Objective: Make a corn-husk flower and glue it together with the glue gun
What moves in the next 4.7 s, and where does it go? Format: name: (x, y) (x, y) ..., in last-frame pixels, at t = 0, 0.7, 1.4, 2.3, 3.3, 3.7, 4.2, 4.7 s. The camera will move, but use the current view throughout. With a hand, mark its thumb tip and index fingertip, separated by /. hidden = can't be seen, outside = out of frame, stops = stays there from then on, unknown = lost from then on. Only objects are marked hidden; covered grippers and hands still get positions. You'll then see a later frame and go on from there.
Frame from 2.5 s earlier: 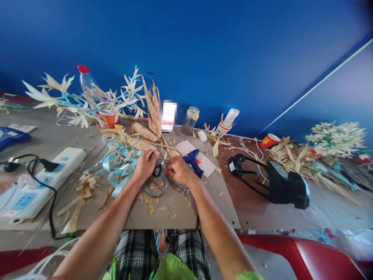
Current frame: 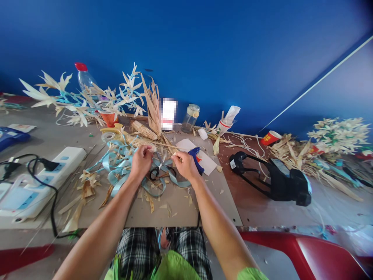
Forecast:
small corn-husk petal: (160, 151) (160, 149) (163, 149) (170, 151) (170, 154) (173, 155) (170, 153) (168, 152)
left hand: (151, 151)/(152, 148) (153, 151)/(156, 148) (155, 150)/(153, 144) (161, 154)/(163, 154) (164, 155)/(161, 163) (170, 160)/(171, 161) (169, 159)/(167, 162) (169, 160)/(167, 163)
right hand: (173, 156)/(175, 163) (175, 154)/(176, 161) (174, 153)/(173, 159) (180, 150)/(177, 156) (179, 150)/(176, 157) (178, 150)/(175, 155) (175, 151)/(173, 152) (173, 154)/(173, 156)

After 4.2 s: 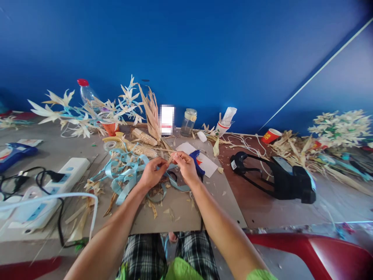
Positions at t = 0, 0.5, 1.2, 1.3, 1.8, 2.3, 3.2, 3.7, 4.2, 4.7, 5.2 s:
small corn-husk petal: (170, 158) (168, 158) (163, 155) (162, 153) (163, 154) (166, 161) (161, 160) (161, 157) (159, 154) (166, 160) (162, 155)
left hand: (169, 164)/(168, 168) (169, 166)/(168, 169) (161, 161)/(160, 165) (161, 161)/(160, 165) (161, 161)/(160, 165) (168, 165)/(167, 171) (160, 159)/(151, 167) (161, 159)/(161, 164) (157, 157)/(159, 158) (164, 161)/(157, 170) (158, 156)/(160, 156)
right hand: (175, 156)/(172, 157) (172, 159)/(173, 161) (184, 155)/(182, 153) (182, 156)/(181, 152) (181, 153)/(178, 157) (168, 162)/(168, 164) (169, 163)/(171, 169) (172, 159)/(174, 167) (175, 157)/(175, 164) (176, 156)/(174, 160) (173, 159)/(170, 159)

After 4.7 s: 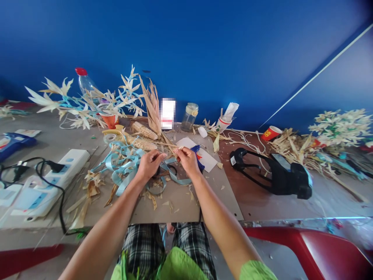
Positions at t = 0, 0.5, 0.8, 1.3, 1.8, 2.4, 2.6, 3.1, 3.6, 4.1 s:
small corn-husk petal: (167, 153) (162, 148) (168, 152) (155, 141) (155, 140) (157, 146) (159, 147) (157, 145) stops
black-handled scissors: (157, 170) (157, 170) (157, 170) (157, 170) (157, 170) (177, 146) (183, 142) (185, 140) (177, 147) (177, 149)
left hand: (165, 154)/(158, 162) (159, 149)/(160, 149) (171, 159)/(170, 159) (155, 147)/(155, 146) (155, 146)/(153, 146) (157, 151)/(156, 152) (158, 152)/(157, 155) (162, 162)/(163, 164) (155, 146)/(155, 148) (156, 148)/(155, 149)
right hand: (176, 149)/(174, 153) (173, 152)/(170, 152) (169, 154)/(166, 155) (170, 166)/(170, 165) (172, 170)/(171, 168) (185, 148)/(185, 147) (189, 145)/(188, 146) (190, 144)/(190, 145) (184, 148)/(182, 147) (184, 148)/(183, 148)

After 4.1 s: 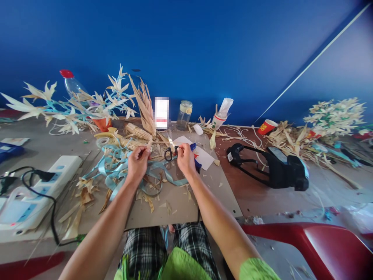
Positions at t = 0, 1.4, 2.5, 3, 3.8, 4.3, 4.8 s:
black-handled scissors: (171, 149) (161, 162) stops
blue glue gun: (195, 155) (195, 155) (198, 146) (172, 146) (172, 146) (177, 144) (181, 142)
white paper sheet: (198, 154) (198, 154) (198, 154) (198, 154) (198, 154) (198, 154) (187, 147)
right hand: (180, 148)/(178, 148) (189, 129)/(194, 124) (184, 132)/(180, 120) (189, 73)/(189, 68) (180, 117)/(170, 117) (180, 155)/(183, 150) (188, 150)/(190, 147)

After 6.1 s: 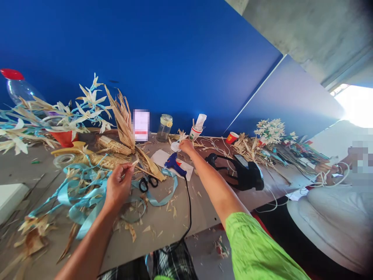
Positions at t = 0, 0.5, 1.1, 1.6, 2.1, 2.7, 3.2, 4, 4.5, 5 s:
pale pointed corn-husk petal: (182, 136) (187, 129) (149, 153) (145, 160) (146, 161) (147, 160) (141, 159) (137, 161) stops
right hand: (180, 148)/(180, 148) (176, 135)/(175, 137) (140, 164)/(141, 163) (137, 168)/(139, 170) (140, 169)/(140, 171) (144, 167)/(144, 168) (138, 174)/(138, 174) (137, 174)/(136, 177) stops

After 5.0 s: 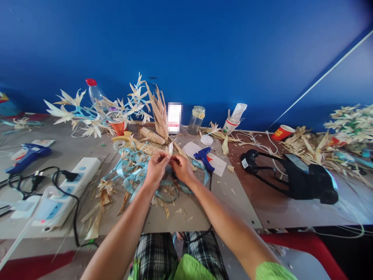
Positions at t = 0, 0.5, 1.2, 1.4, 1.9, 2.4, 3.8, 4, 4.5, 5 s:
small corn-husk petal: (169, 150) (168, 151) (168, 150) (165, 150) (171, 153) (175, 158) (171, 152) (172, 152) (173, 154) (174, 154)
pale pointed corn-husk petal: (171, 149) (171, 149) (170, 149) (167, 149) (176, 152) (178, 156) stops
left hand: (171, 156)/(169, 158) (171, 157)/(170, 158) (173, 158)/(169, 158) (171, 156)/(168, 157) (177, 160)/(174, 160) (180, 163)/(177, 162) (178, 161)/(173, 157) (178, 161)/(175, 158) (177, 162)/(174, 161) (178, 163)/(175, 163)
right hand: (171, 160)/(169, 163) (172, 161)/(169, 163) (171, 160)/(168, 163) (171, 161)/(169, 161) (183, 148)/(181, 146) (178, 152)/(178, 154) (182, 148)/(181, 151) stops

